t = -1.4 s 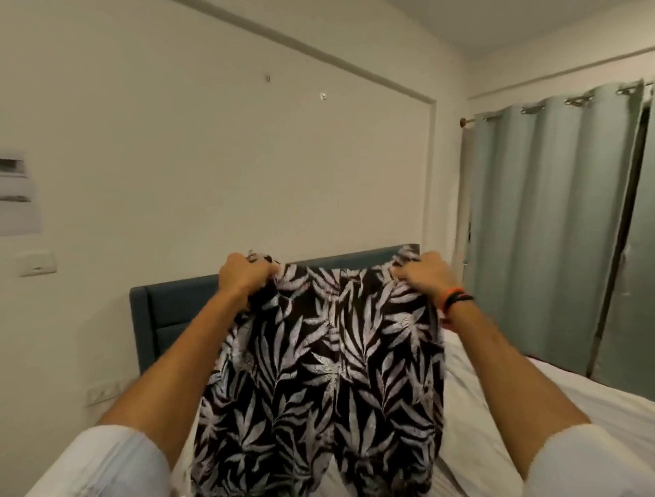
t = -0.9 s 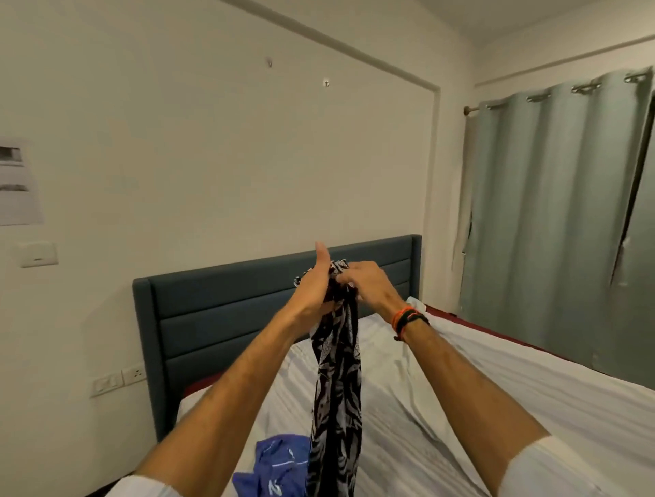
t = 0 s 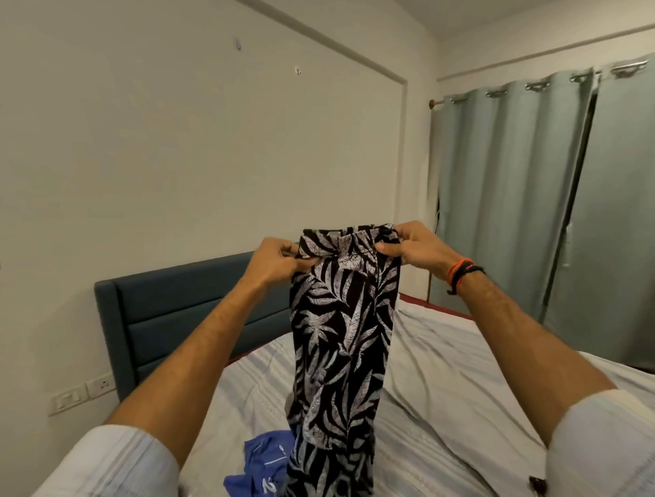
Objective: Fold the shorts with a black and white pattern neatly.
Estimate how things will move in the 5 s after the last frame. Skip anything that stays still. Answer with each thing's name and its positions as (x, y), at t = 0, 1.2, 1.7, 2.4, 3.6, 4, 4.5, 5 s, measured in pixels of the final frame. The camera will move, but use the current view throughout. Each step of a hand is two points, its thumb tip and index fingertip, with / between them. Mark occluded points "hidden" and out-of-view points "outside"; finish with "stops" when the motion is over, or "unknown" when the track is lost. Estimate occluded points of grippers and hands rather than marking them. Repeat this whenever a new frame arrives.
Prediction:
black and white leaf-print shorts: (341, 359) (438, 382) (409, 341) (421, 252) outside outside outside outside
left hand: (318, 260)/(308, 265) (402, 215)/(388, 221) (385, 250)/(378, 258) (392, 231)/(392, 230) outside outside outside outside
right hand: (376, 244)/(385, 253) (510, 199)/(504, 214) (443, 244)/(450, 253) (460, 224)/(458, 228) outside outside outside outside

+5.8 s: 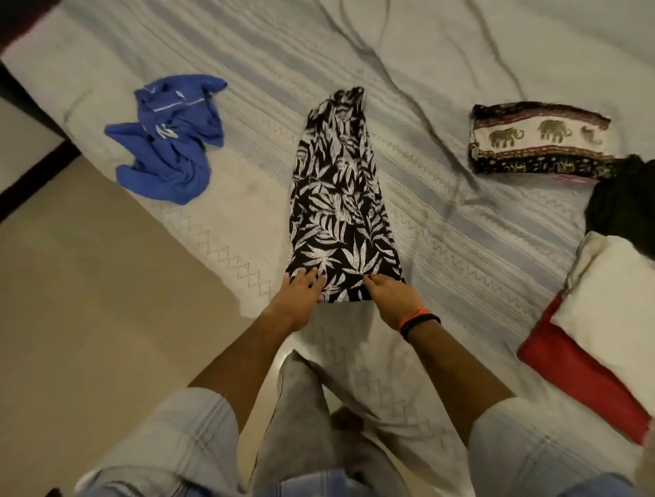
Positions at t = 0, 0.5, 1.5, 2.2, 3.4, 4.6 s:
black and white leaf-print shorts: (341, 205) (351, 304) (341, 177) (336, 173) (336, 180) (343, 168)
left hand: (298, 307)/(321, 271) (303, 387)/(328, 346) (294, 170)/(301, 161) (338, 207)/(322, 161) (334, 225)/(306, 194) (327, 187)/(318, 179)
right hand: (383, 292)/(370, 276) (407, 365)/(388, 347) (381, 158)/(377, 162) (332, 203)/(343, 159) (349, 216)/(360, 195) (366, 179)/(376, 172)

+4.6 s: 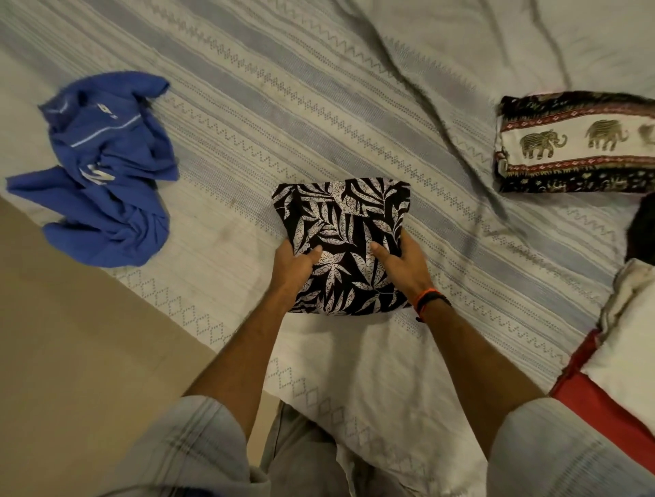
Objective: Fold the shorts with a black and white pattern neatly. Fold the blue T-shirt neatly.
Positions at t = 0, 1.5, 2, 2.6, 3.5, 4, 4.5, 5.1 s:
black and white leaf-print shorts: (343, 244) (588, 145) (585, 142) (591, 139) stops
blue polo T-shirt: (104, 172) (104, 172) (104, 172) (104, 172) (104, 172) (102, 175) (70, 180) outside
left hand: (321, 249)/(308, 232) (615, 134)/(574, 114) (605, 187)/(594, 148) (584, 258)/(543, 213) (112, 242)/(108, 238) (105, 238)/(110, 237) (41, 211)/(58, 229) outside
right hand: (372, 240)/(383, 221) outside (618, 181)/(643, 153) (637, 248)/(635, 222) (138, 227)/(145, 212) (96, 223)/(133, 195) (24, 205)/(52, 201) outside

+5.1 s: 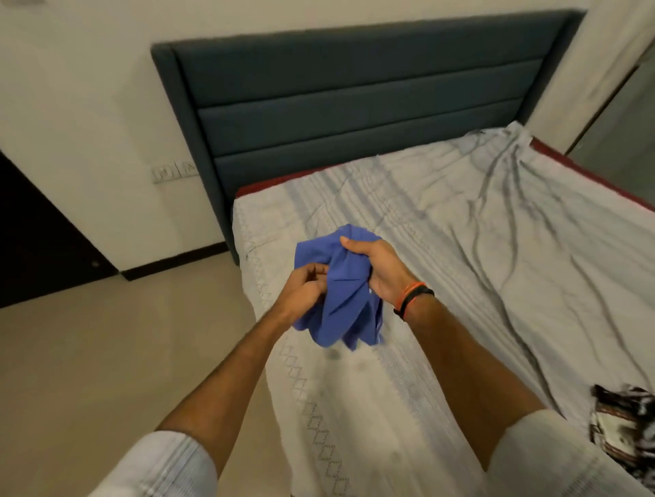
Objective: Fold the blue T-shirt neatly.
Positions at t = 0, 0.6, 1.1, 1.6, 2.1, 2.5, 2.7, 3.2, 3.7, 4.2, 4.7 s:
blue polo T-shirt: (340, 287) (385, 317) (364, 301) (366, 284) (373, 323) (374, 346) (392, 348) (376, 348) (369, 376) (377, 352) (370, 329)
left hand: (331, 279)/(334, 281) (391, 209)/(409, 216) (401, 175)/(429, 176) (340, 319)/(344, 273) (406, 239)/(401, 231) (441, 279)/(438, 268) (427, 306)/(427, 283) (378, 261)/(382, 262) (409, 288)/(405, 266) (390, 212)/(386, 201) (351, 209)/(374, 197)
right hand: (343, 241)/(338, 245) (420, 281)/(417, 287) (370, 287)/(414, 248) (410, 196)/(399, 190) (406, 237)/(440, 243) (445, 247)/(440, 261) (433, 252)/(430, 262) (428, 247)/(400, 260) (421, 252)/(423, 245) (393, 277)/(439, 262) (398, 262)/(415, 254)

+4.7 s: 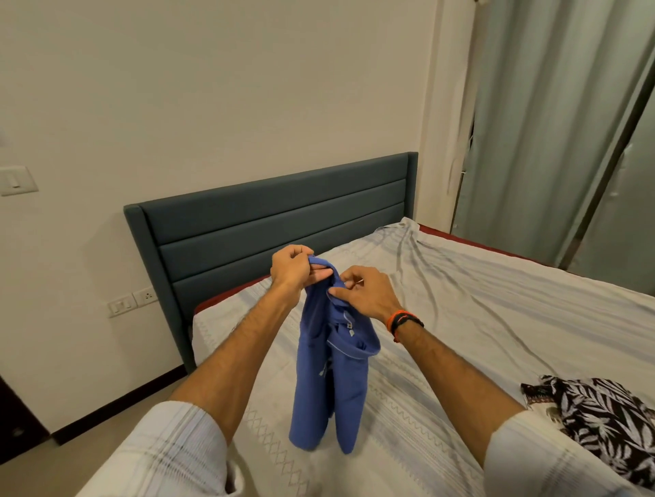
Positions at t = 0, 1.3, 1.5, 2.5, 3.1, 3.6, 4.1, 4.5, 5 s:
blue polo T-shirt: (332, 354) (314, 340) (308, 326) (329, 314) (353, 328) (378, 335) (387, 308) (381, 288) (397, 237)
left hand: (300, 266)/(310, 256) (304, 226)/(310, 240) (285, 210)/(291, 227) (262, 240)/(261, 245) (278, 245)/(278, 246) (308, 248)/(313, 249) (316, 220)/(317, 223) (341, 223)/(341, 225) (337, 203)/(339, 200)
right hand: (332, 289)/(340, 283) (357, 348)/(352, 327) (347, 336)/(343, 321) (399, 252)/(402, 251) (448, 250)/(456, 261) (466, 266)/(466, 274) (470, 227)/(470, 230) (452, 241)/(451, 244) (463, 217)/(462, 216)

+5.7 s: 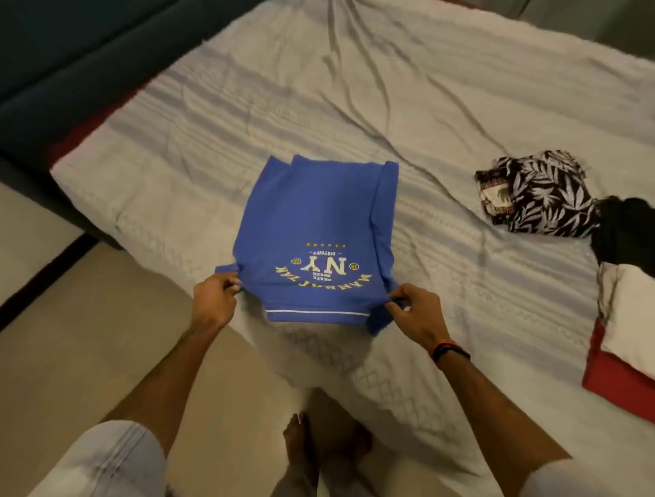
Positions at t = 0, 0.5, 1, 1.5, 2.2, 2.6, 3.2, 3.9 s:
blue polo T-shirt: (319, 236) (315, 256) (318, 256) (335, 256) (352, 261) (356, 263) (356, 268) (353, 271)
left hand: (231, 293)/(239, 292) (248, 344)/(249, 334) (319, 343)/(312, 333) (395, 358)/(388, 358) (412, 340)/(417, 338) (420, 345)/(422, 344) (411, 352)/(411, 341) (436, 353)/(436, 351)
right hand: (390, 307)/(391, 303) (376, 356)/(371, 355) (390, 332)/(388, 328) (400, 308)/(399, 300) (399, 296)/(389, 307) (402, 292)/(395, 287) (421, 290)/(422, 290) (437, 308)/(440, 303)

